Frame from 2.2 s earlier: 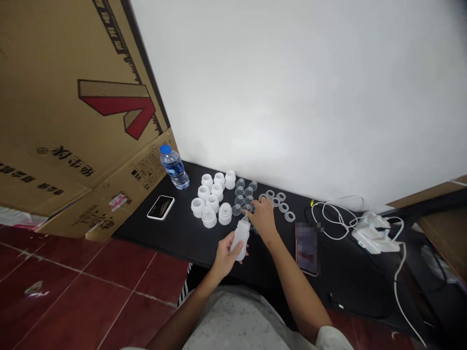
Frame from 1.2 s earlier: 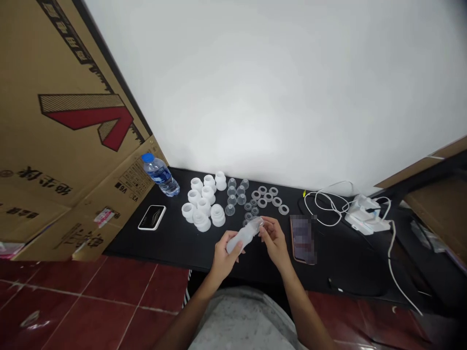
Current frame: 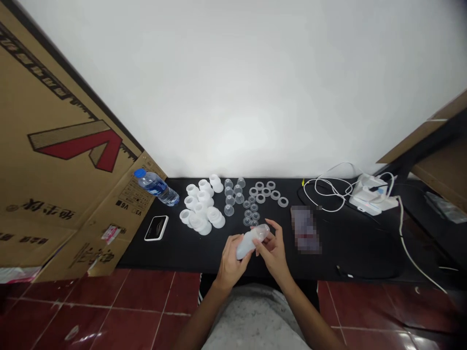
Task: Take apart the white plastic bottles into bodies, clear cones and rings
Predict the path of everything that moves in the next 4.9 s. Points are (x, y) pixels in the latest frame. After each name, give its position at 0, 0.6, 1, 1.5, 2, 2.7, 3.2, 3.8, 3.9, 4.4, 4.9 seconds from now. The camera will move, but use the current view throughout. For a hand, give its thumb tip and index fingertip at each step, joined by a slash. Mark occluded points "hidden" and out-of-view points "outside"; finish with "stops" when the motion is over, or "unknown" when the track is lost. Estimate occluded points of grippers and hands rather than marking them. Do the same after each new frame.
white plastic bottle: (248, 243) (238, 234) (221, 236) (221, 234) stops
clear dome cap: (262, 231) (241, 225) (217, 233) (218, 230) stops
translucent plastic ring: (282, 202) (282, 202) (282, 202) (282, 202) (282, 202) (268, 215) (255, 233) (251, 237) (252, 236) (248, 231) (249, 226)
small clear cone tip: hidden (254, 222) (254, 222) (254, 222) (254, 222) (254, 222) (254, 222) (255, 223) (255, 224) (266, 226) (266, 222)
left hand: (248, 249)/(243, 237) (235, 245)/(232, 237) (225, 255)/(227, 257) (188, 228)/(178, 214) (188, 226)/(177, 214) (251, 231)/(249, 222) (251, 237)/(254, 230) (254, 238)/(255, 230) (254, 238)/(255, 231) (241, 227)/(245, 225) (248, 230)/(247, 221)
right hand: (254, 239)/(264, 223) (237, 238)/(238, 227) (220, 243)/(222, 230) (222, 240)/(221, 228) (263, 221)/(262, 215) (270, 219)/(269, 217) (259, 242)/(254, 241) (256, 226)/(252, 221) (256, 225)/(253, 222) (268, 221)/(270, 220) (270, 222)/(266, 219)

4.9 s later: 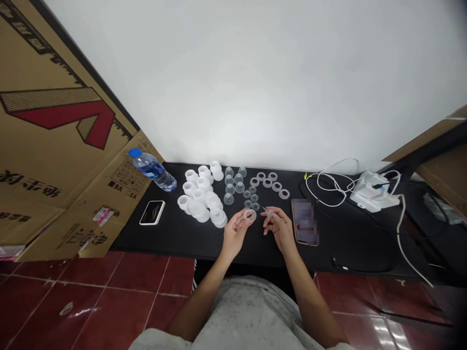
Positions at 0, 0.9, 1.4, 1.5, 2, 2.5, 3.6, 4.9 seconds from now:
translucent plastic ring: (250, 216) (254, 220) (256, 221) (256, 221) (259, 222) (259, 223) (262, 226) (254, 227)
small clear cone tip: (267, 213) (259, 219) (259, 220) (259, 220) (259, 220) (259, 221) (261, 222) (254, 225)
left hand: (249, 219)/(247, 210) (254, 224)/(253, 216) (257, 227)/(256, 219) (257, 227)/(255, 219) (257, 228)/(258, 220) (258, 230)/(258, 221) (259, 234)/(264, 223) (250, 227)/(251, 223)
right hand: (272, 212)/(267, 210) (260, 221)/(262, 222) (259, 220)/(258, 217) (259, 221)/(257, 218) (261, 221)/(259, 221) (261, 224)/(259, 221) (263, 225)/(262, 223) (258, 229)/(253, 218)

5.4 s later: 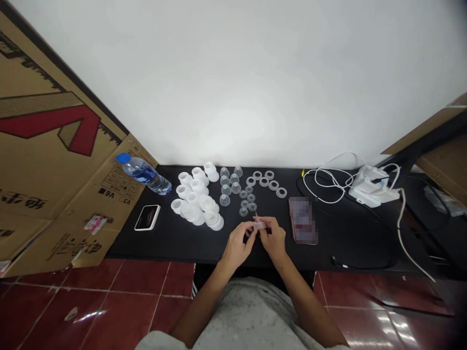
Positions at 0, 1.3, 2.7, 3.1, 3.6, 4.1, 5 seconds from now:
white plastic bottle: (180, 207) (167, 216) (246, 217) (244, 223) (246, 234) (243, 232) (247, 232)
small clear cone tip: (257, 221) (266, 214) (259, 221) (262, 222) (264, 222) (262, 220) (262, 217)
left hand: (254, 231)/(258, 225) (174, 217)/(152, 216) (247, 223)/(240, 210) (246, 230)/(238, 215) (245, 237)/(239, 221) (242, 235)/(238, 221) (247, 236)/(246, 223)
right hand: (260, 224)/(258, 220) (265, 221)/(261, 210) (261, 223)/(258, 221) (265, 225)/(257, 215) (265, 224)/(257, 216) (263, 224)/(257, 219) (265, 217)/(261, 213)

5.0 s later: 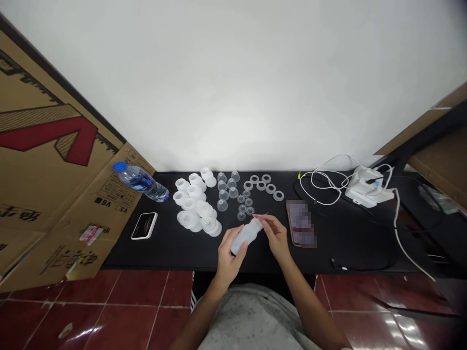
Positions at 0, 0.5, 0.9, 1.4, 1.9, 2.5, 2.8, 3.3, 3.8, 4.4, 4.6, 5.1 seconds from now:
white plastic bottle: (245, 237) (242, 242) (239, 239) (243, 240) (244, 240) (245, 239) (244, 241) (243, 242) (244, 240) (242, 240) (243, 239) (235, 239)
translucent plastic ring: (257, 225) (254, 229) (251, 230) (255, 229) (255, 229) (255, 226) (253, 228) (253, 228) (252, 227) (250, 226) (252, 225) (240, 225)
small clear cone tip: (260, 222) (257, 225) (257, 226) (260, 224) (261, 224) (259, 222) (258, 222) (257, 221) (257, 221) (255, 220) (256, 219) (242, 218)
left hand: (245, 242)/(244, 228) (247, 246)/(242, 232) (233, 236)/(238, 234) (244, 242)/(242, 234) (247, 245)/(243, 233) (247, 243)/(245, 230) (246, 245)/(243, 229) (245, 245)/(243, 232) (242, 242)/(245, 234) (239, 240)/(245, 234) (243, 243)/(245, 231) (236, 248)/(227, 229)
right hand: (263, 222)/(258, 218) (259, 231)/(258, 224) (256, 233)/(258, 210) (260, 226)/(258, 213) (256, 229)/(259, 213) (258, 226)/(258, 215) (256, 227)/(253, 214) (257, 222)/(247, 216) (257, 219)/(248, 217) (262, 218)/(247, 215) (252, 228)/(249, 217) (242, 214)/(239, 206)

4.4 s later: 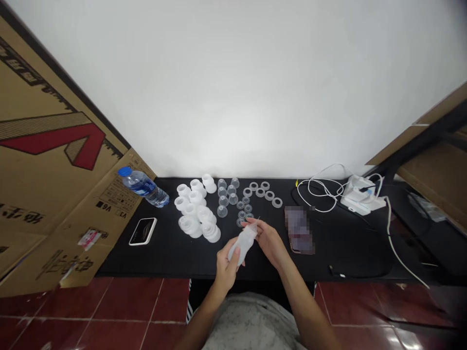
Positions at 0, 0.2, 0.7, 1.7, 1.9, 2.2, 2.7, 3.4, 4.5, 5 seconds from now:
white plastic bottle: (242, 246) (242, 245) (234, 245) (238, 245) (241, 244) (245, 245) (244, 245) (244, 247) (247, 245) (220, 264)
clear dome cap: (222, 211) (222, 211) (222, 211) (265, 218) (261, 223) (259, 226) (254, 226) (253, 228) (259, 230) (221, 262)
translucent plastic ring: (250, 231) (252, 230) (239, 231) (247, 231) (251, 231) (254, 234) (251, 232) (250, 234) (254, 235) (220, 263)
small clear cone tip: (255, 226) (256, 224) (242, 223) (253, 225) (256, 225) (257, 229) (254, 226) (253, 229) (259, 230) hidden
left hand: (239, 246)/(244, 240) (243, 248)/(244, 237) (236, 253)/(227, 234) (241, 249)/(236, 238) (244, 247)/(239, 235) (249, 249)/(243, 237) (246, 247)/(243, 236) (243, 249)/(242, 237) (251, 249)/(245, 237) (224, 264)/(216, 253)
right hand: (262, 223)/(247, 221) (252, 233)/(249, 223) (242, 219)/(239, 212) (273, 214)/(272, 212) (269, 220)/(269, 217) (258, 232)/(263, 219) (251, 239)/(259, 219) (258, 230)/(258, 224) (256, 237)/(259, 227) (273, 221)/(261, 226)

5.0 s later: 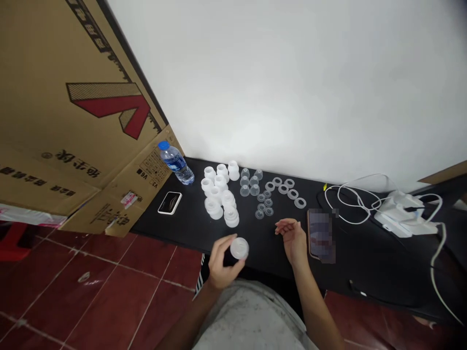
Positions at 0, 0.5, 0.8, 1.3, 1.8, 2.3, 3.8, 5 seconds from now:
white plastic bottle: (239, 250) (217, 223) (215, 218) (212, 215) stops
clear dome cap: (240, 248) (215, 220) (213, 214) (208, 211) stops
translucent plastic ring: (239, 249) (215, 222) (214, 216) (210, 213) stops
translucent plastic ring: (300, 202) (300, 202) (300, 202) (300, 202) (300, 202) (291, 211) (263, 224) (261, 221)
small clear cone tip: (260, 214) (260, 214) (260, 214) (260, 214) (260, 214) (260, 214) (283, 219) (270, 226)
left hand: (241, 251)/(236, 239) (220, 228)/(211, 219) (218, 224)/(208, 215) (222, 236)/(215, 233) (237, 217)/(233, 202) (254, 241)/(259, 233) (259, 224)/(260, 226) (257, 222)/(261, 217)
right hand: (298, 221)/(283, 223) (286, 220)/(282, 223) (285, 221)/(282, 224) (286, 220)/(280, 224) (284, 216)/(287, 207) (286, 215)/(288, 207) (287, 216)/(287, 218) (271, 225)/(269, 223)

